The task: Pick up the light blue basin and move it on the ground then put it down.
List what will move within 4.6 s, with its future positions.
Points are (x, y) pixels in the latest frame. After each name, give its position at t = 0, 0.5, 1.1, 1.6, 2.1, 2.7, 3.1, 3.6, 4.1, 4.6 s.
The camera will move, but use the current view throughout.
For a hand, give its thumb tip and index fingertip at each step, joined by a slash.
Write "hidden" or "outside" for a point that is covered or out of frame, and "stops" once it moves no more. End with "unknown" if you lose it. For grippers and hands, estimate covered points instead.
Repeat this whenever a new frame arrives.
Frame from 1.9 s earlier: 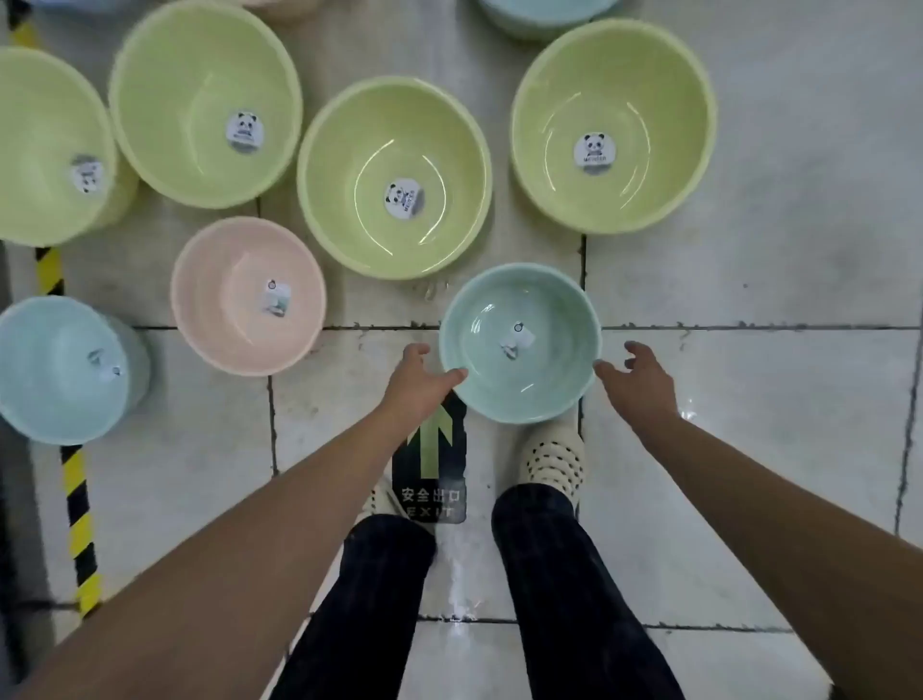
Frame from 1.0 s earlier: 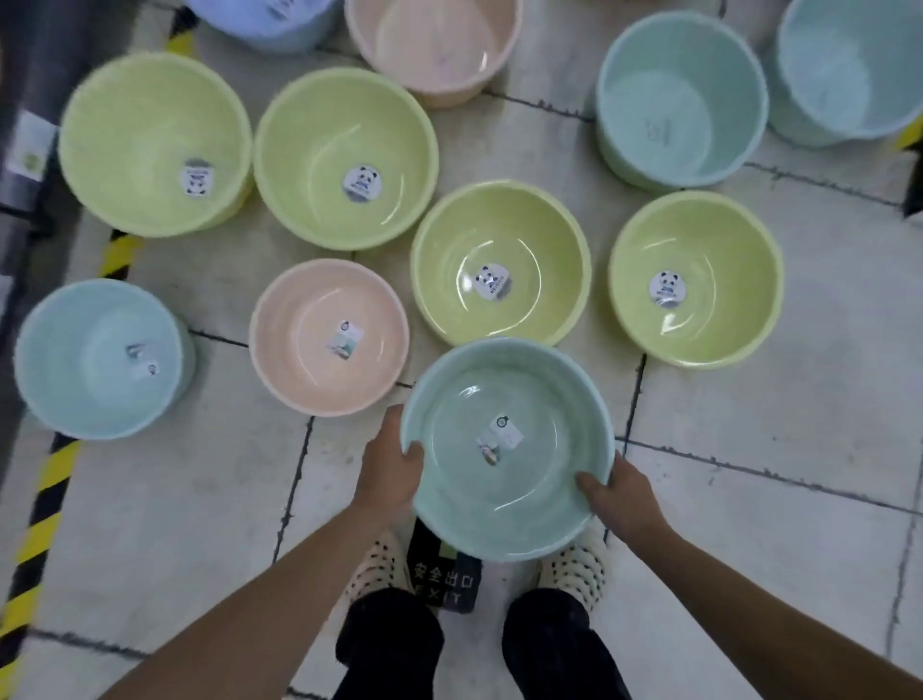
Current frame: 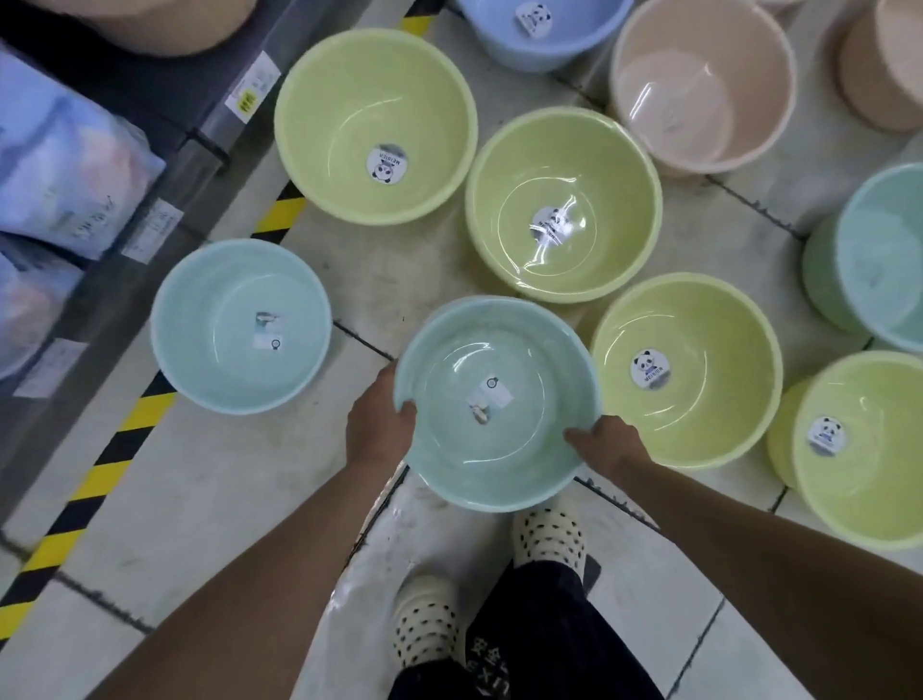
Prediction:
light blue-green basin with sticker: (498, 403) (486, 394) (474, 396) (317, 375) (248, 333) (266, 334) (365, 332) (893, 455) outside outside
left hand: (407, 402)/(398, 359) (404, 386)/(404, 348) (393, 394)/(384, 387) (175, 409)/(170, 404) (134, 373)/(123, 377) (177, 367)/(172, 365) (238, 325)/(242, 304) (906, 340)/outside outside outside
right hand: (570, 431)/(586, 436) (563, 402)/(568, 406) (545, 408)/(548, 395) (414, 346)/(418, 329) (316, 319)/(310, 297) (330, 321)/(328, 292) (458, 337)/(463, 295) outside outside outside

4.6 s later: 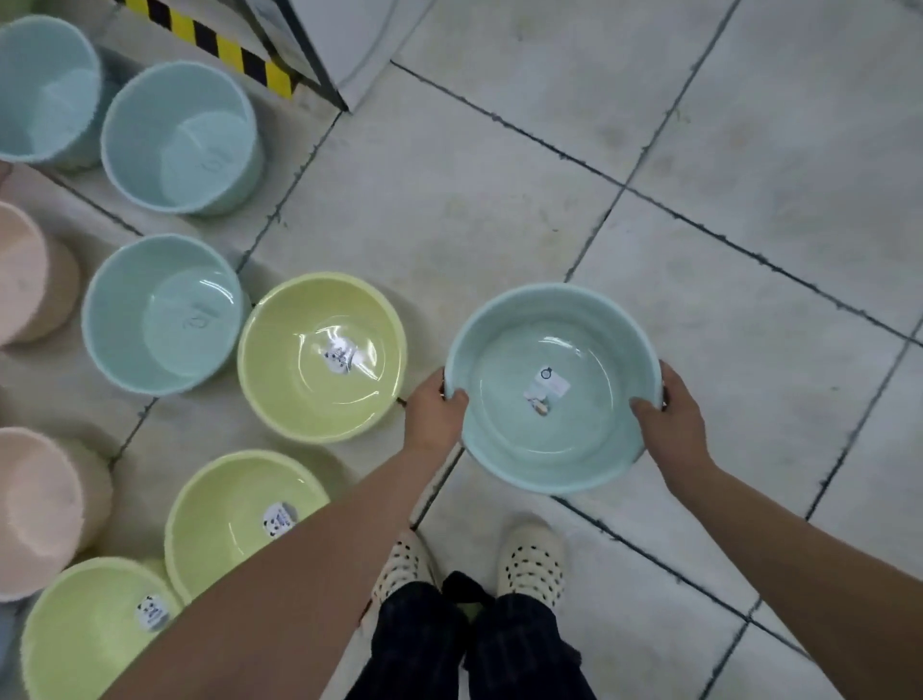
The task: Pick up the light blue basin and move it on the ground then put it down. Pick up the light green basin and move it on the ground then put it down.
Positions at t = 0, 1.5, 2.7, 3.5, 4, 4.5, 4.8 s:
light blue-green basin with sticker: (554, 387) (531, 371) stops
light green panda basin: (322, 357) (322, 357) (281, 366) (232, 537) (271, 526) (253, 535) (139, 614)
left hand: (458, 398)/(467, 383) (201, 410)/(204, 399) (200, 442)/(187, 430) (184, 636)/(168, 645) (238, 614)/(224, 624) (220, 633)/(213, 643) outside
right hand: (638, 407)/(644, 362) (372, 337)/(395, 307) (336, 331)/(348, 307) (245, 481)/(239, 446) (280, 471)/(278, 446) (256, 477)/(254, 455) (121, 544)/(116, 516)

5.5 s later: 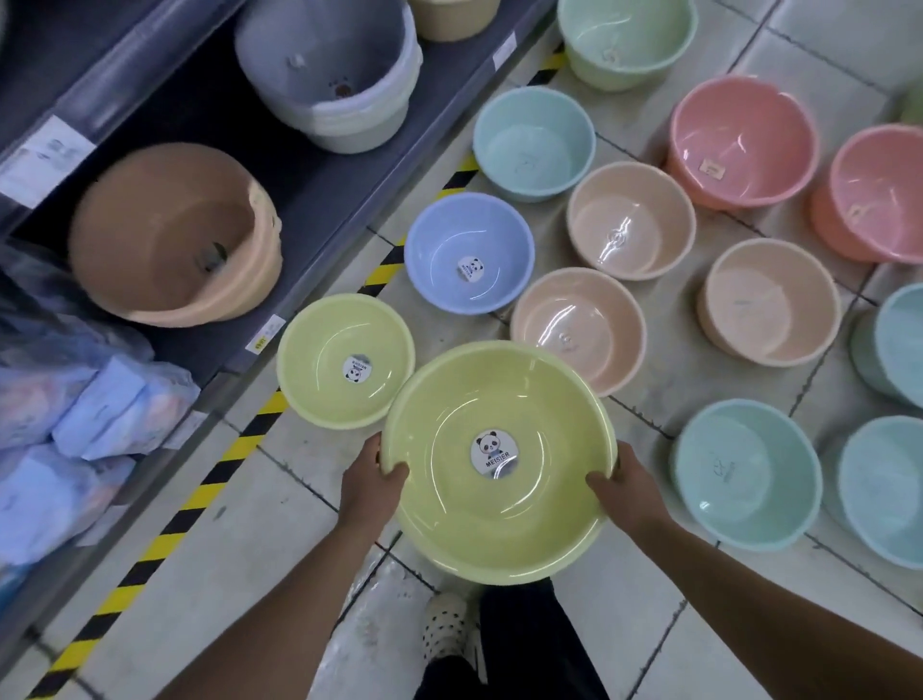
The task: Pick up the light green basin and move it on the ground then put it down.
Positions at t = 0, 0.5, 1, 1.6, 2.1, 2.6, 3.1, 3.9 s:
light green panda basin: (499, 462) (480, 430) (475, 422) (463, 412) (342, 353) (339, 367) (344, 373) (436, 222)
left hand: (403, 464)/(395, 434) (413, 435)/(405, 415) (416, 433)/(405, 408) (397, 423)/(386, 396) (272, 382)/(256, 358) (279, 391)/(271, 374) (283, 391)/(276, 371) (350, 223)/(348, 209)
right hand: (593, 475)/(599, 446) (546, 449)/(556, 426) (536, 440)/(544, 414) (531, 422)/(538, 396) (411, 352)/(415, 321) (400, 369)/(406, 341) (406, 373)/(413, 347) (524, 245)/(541, 214)

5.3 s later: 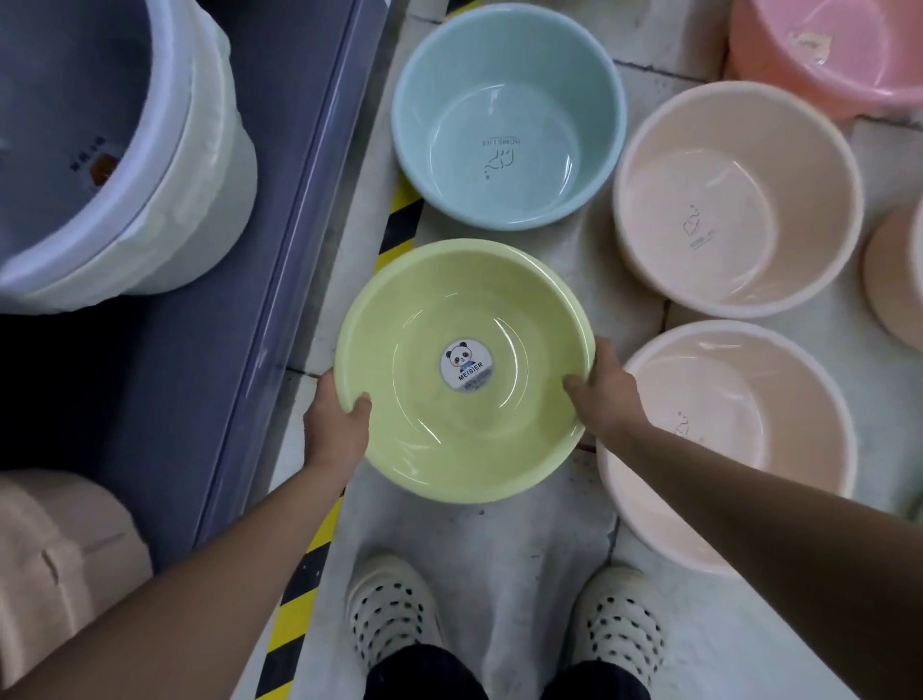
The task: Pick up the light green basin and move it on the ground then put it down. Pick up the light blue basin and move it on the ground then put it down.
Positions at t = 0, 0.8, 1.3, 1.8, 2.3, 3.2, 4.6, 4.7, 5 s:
light green panda basin: (464, 369) outside outside outside outside outside outside stops
left hand: (364, 395)/(352, 372) outside outside unknown
right hand: (572, 378)/(584, 340) outside outside unknown

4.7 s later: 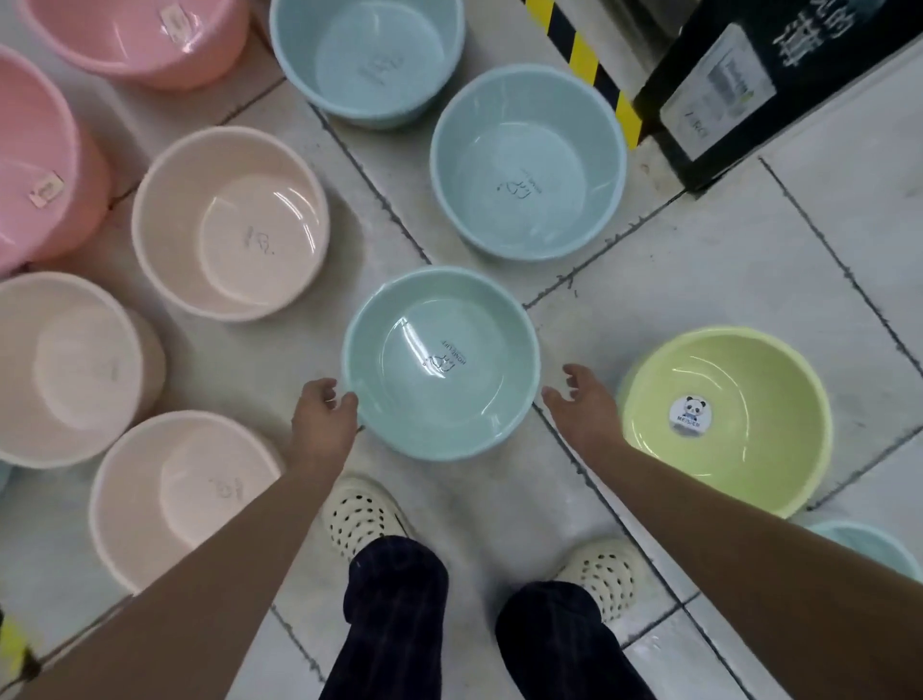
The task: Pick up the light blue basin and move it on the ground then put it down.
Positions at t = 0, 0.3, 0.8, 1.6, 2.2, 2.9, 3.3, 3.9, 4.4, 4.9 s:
light blue-green basin with elephant print: (440, 362) (442, 358) (423, 342) (537, 51) (540, 150) (524, 68) outside outside (373, 11) (367, 17)
left hand: (350, 393)/(333, 380) (368, 400)/(352, 371) (320, 356)/(320, 338) (384, 43)/(383, 17) (449, 139)/(449, 121) (402, 51)/(407, 35) outside outside (287, 35)/(286, 35) (278, 49)/(276, 49)
right hand: (545, 388)/(565, 367) (521, 387)/(548, 371) (518, 376)/(532, 351) (642, 126)/(662, 97) (604, 200)/(623, 191) (618, 123)/(631, 113) outside outside outside/(469, 2) outside

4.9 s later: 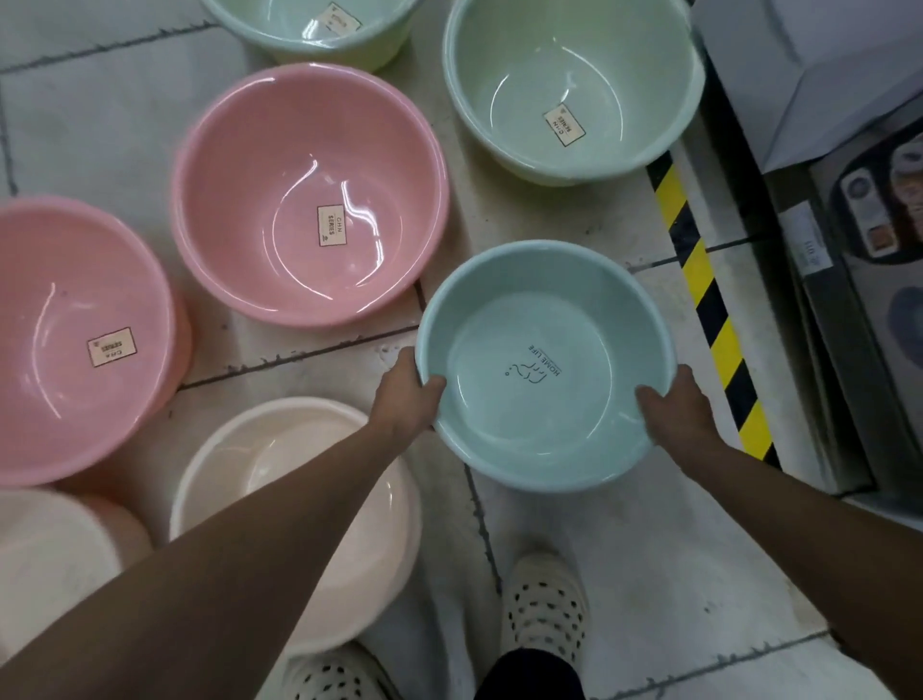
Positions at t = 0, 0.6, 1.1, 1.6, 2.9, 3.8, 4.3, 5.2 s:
light blue-green basin with elephant print: (545, 365) (350, 481) (242, 549) (291, 536) outside outside outside outside
left hand: (436, 377)/(431, 358) (155, 599)/(148, 533) (101, 670)/(84, 626) (184, 622)/(184, 595) outside outside outside outside
right hand: (642, 388)/(658, 377) (522, 429)/(525, 371) (376, 495)/(382, 441) (393, 502)/(401, 457) outside outside outside outside

